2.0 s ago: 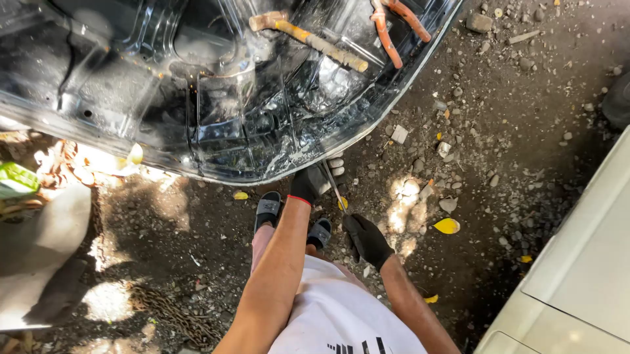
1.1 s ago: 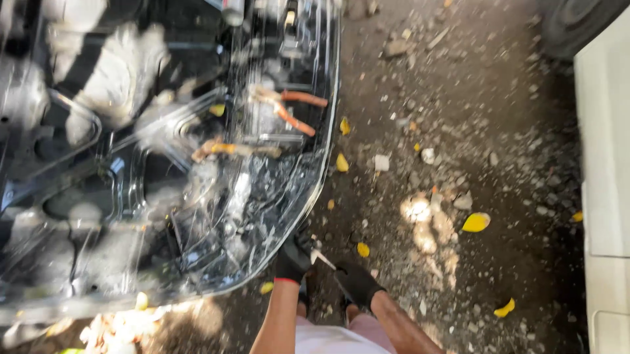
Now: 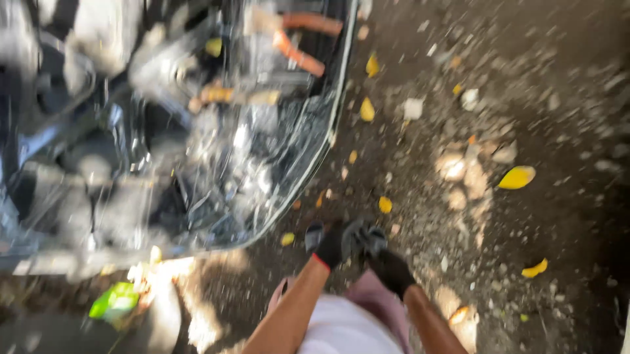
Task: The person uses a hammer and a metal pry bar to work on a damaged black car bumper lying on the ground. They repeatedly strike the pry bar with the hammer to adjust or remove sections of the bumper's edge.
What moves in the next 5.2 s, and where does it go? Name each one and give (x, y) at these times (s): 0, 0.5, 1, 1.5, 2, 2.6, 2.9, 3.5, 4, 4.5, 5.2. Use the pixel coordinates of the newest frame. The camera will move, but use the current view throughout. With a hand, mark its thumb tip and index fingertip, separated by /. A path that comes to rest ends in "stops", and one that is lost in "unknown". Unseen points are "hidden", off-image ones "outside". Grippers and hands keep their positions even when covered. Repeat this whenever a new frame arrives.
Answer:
bent screwdriver-style pry bar with orange handle: (368, 252) (368, 217) (355, 238) (355, 245) (348, 242) (331, 234) (316, 234) (305, 229) (303, 237) (290, 243) (261, 304)
orange-handled pliers: (289, 34) (289, 34) (289, 34) (289, 34) (289, 34) (289, 34) (289, 34) (289, 34) (289, 34) (289, 34) (258, 27)
left hand: (358, 220)/(370, 219) (346, 169)/(363, 171) (305, 230)/(312, 225) (300, 228)/(306, 229) (292, 223)/(299, 221) (268, 227)/(276, 231) (254, 220)/(258, 210) (236, 231)/(235, 218) (227, 242)/(228, 230) (244, 245)/(249, 219) (266, 316)/(278, 295)
right hand: (367, 258)/(371, 257) (363, 232)/(368, 235) (377, 255)/(386, 249) (373, 260)/(385, 257) (365, 259)/(376, 254) (351, 248)/(364, 252) (335, 238)/(340, 259) (323, 234)/(331, 245) (321, 243)/(332, 245) (306, 248)/(313, 262) (250, 65)/(247, 25)

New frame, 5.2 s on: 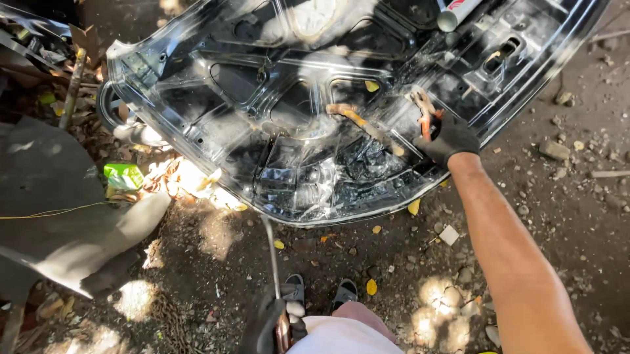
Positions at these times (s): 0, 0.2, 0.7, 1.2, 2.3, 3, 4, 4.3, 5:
bent screwdriver-style pry bar with orange handle: (277, 285) (277, 265) (291, 249) (298, 248) (256, 273) (254, 277) (257, 278) (241, 281) (310, 302)
orange-handled pliers: (429, 118) (438, 106) (457, 154) (389, 230) (345, 242) (343, 244) (337, 242) (336, 235) (370, 210)
left hand: (275, 298)/(292, 291) (282, 287)/(287, 271) (293, 267)/(300, 254) (296, 267)/(304, 250) (251, 296)/(253, 274) (249, 302)/(252, 283) (251, 303)/(255, 297) (241, 293)/(236, 279) (308, 325)/(299, 308)
right hand: (417, 136)/(437, 115) (433, 119)/(440, 103) (453, 185)/(453, 193) (392, 252)/(386, 239) (331, 259)/(328, 247) (338, 265)/(330, 254) (336, 258)/(328, 248) (334, 250)/(325, 236) (392, 206)/(366, 215)

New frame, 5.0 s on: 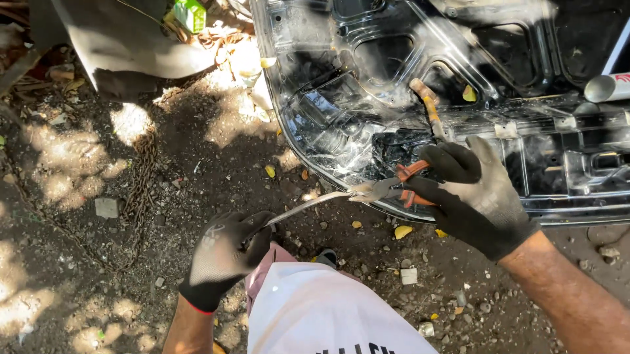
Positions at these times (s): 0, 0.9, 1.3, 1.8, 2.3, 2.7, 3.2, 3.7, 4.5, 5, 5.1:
bent screwdriver-style pry bar with orange handle: (280, 217) (280, 224) (279, 227) (279, 228) (289, 215) (309, 233) (325, 221) (307, 187) (310, 189) (286, 184) (277, 187)
orange-handled pliers: (402, 186) (400, 191) (403, 196) (403, 199) (442, 165) (551, 128) (521, 136) stops
left hand: (263, 234)/(266, 215) (263, 238)/(267, 229) (258, 240)/(261, 224) (260, 247)/(260, 227) (286, 240)/(289, 234) (305, 242)/(310, 255) (327, 241)/(329, 229) (303, 196)/(317, 208) (305, 161)/(318, 153) (293, 159)/(324, 139) (294, 160)/(299, 153)
right hand: (433, 197)/(405, 184) (426, 197)/(411, 179) (414, 206)/(408, 166) (410, 207)/(410, 175) (465, 168)/(461, 149) (555, 138)/(556, 142) (506, 166)/(519, 166) (298, 213)/(309, 210) (302, 201)/(306, 200) (271, 185)/(273, 181) (265, 194)/(264, 192)

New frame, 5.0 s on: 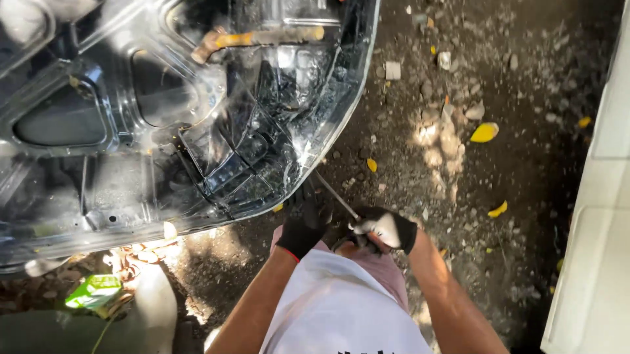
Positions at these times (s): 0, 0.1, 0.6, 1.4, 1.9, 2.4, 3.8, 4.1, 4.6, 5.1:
bent screwdriver-style pry bar with orange handle: (352, 213) (352, 219) (335, 221) (339, 223) (337, 223) (329, 226) (343, 218) (331, 226) (339, 215) (352, 204)
left hand: (329, 209)/(305, 177) (324, 203)/(313, 195) (319, 197)/(310, 172) (322, 202)/(312, 177) (325, 198)/(321, 176) (328, 201)/(325, 181) (317, 200)/(309, 178) (314, 199)/(309, 178) (313, 199)/(305, 177) (321, 202)/(308, 182)
right hand: (356, 230)/(350, 226) (361, 232)/(358, 231) (330, 228)/(330, 240) (345, 239)/(339, 240) (340, 233)/(334, 237) (322, 236)/(321, 243) (347, 231)/(343, 239) (330, 239)/(326, 244) (345, 227)/(344, 231) (362, 226)/(363, 223)

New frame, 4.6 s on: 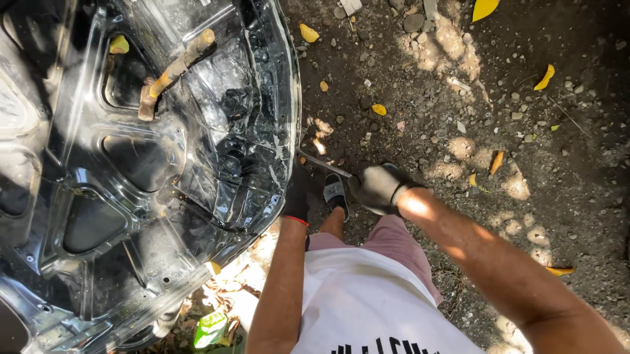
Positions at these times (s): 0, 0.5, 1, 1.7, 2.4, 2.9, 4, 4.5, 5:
bent screwdriver-style pry bar with orange handle: (343, 173) (339, 159) (324, 175) (340, 164) (336, 176) (332, 183) (349, 173) (346, 182) (336, 178)
right hand: (352, 181)/(357, 185) (358, 176)/(361, 171) (326, 207)/(326, 196) (360, 179)/(342, 170) (338, 187)/(335, 195) (339, 195)/(340, 198) (355, 183)/(366, 197) (353, 193)/(366, 192) (340, 203)/(347, 202)

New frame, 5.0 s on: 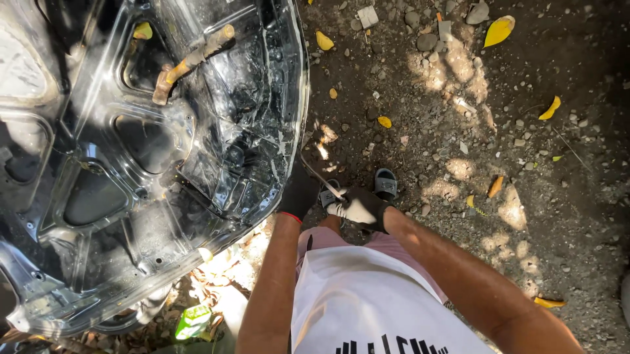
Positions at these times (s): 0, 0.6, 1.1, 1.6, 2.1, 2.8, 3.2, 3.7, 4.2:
bent screwdriver-style pry bar with orange handle: (328, 186) (332, 184) (326, 174) (317, 170) (321, 173) (307, 180) (315, 182) (323, 173) (306, 180)
left hand: (318, 175)/(303, 155) (315, 172)/(296, 155) (305, 173)/(292, 167) (298, 167)/(278, 159) (293, 163)/(284, 157) (293, 153)/(287, 151) (294, 154)/(292, 151) (290, 155)/(286, 150) (293, 153)/(284, 147)
right hand: (329, 210)/(337, 210) (344, 201)/(338, 200) (329, 174)/(334, 188) (326, 173)/(331, 184) (329, 176)/(334, 185) (312, 184)/(330, 189) (311, 194)/(320, 192) (325, 185)/(335, 189) (315, 184)/(314, 191)

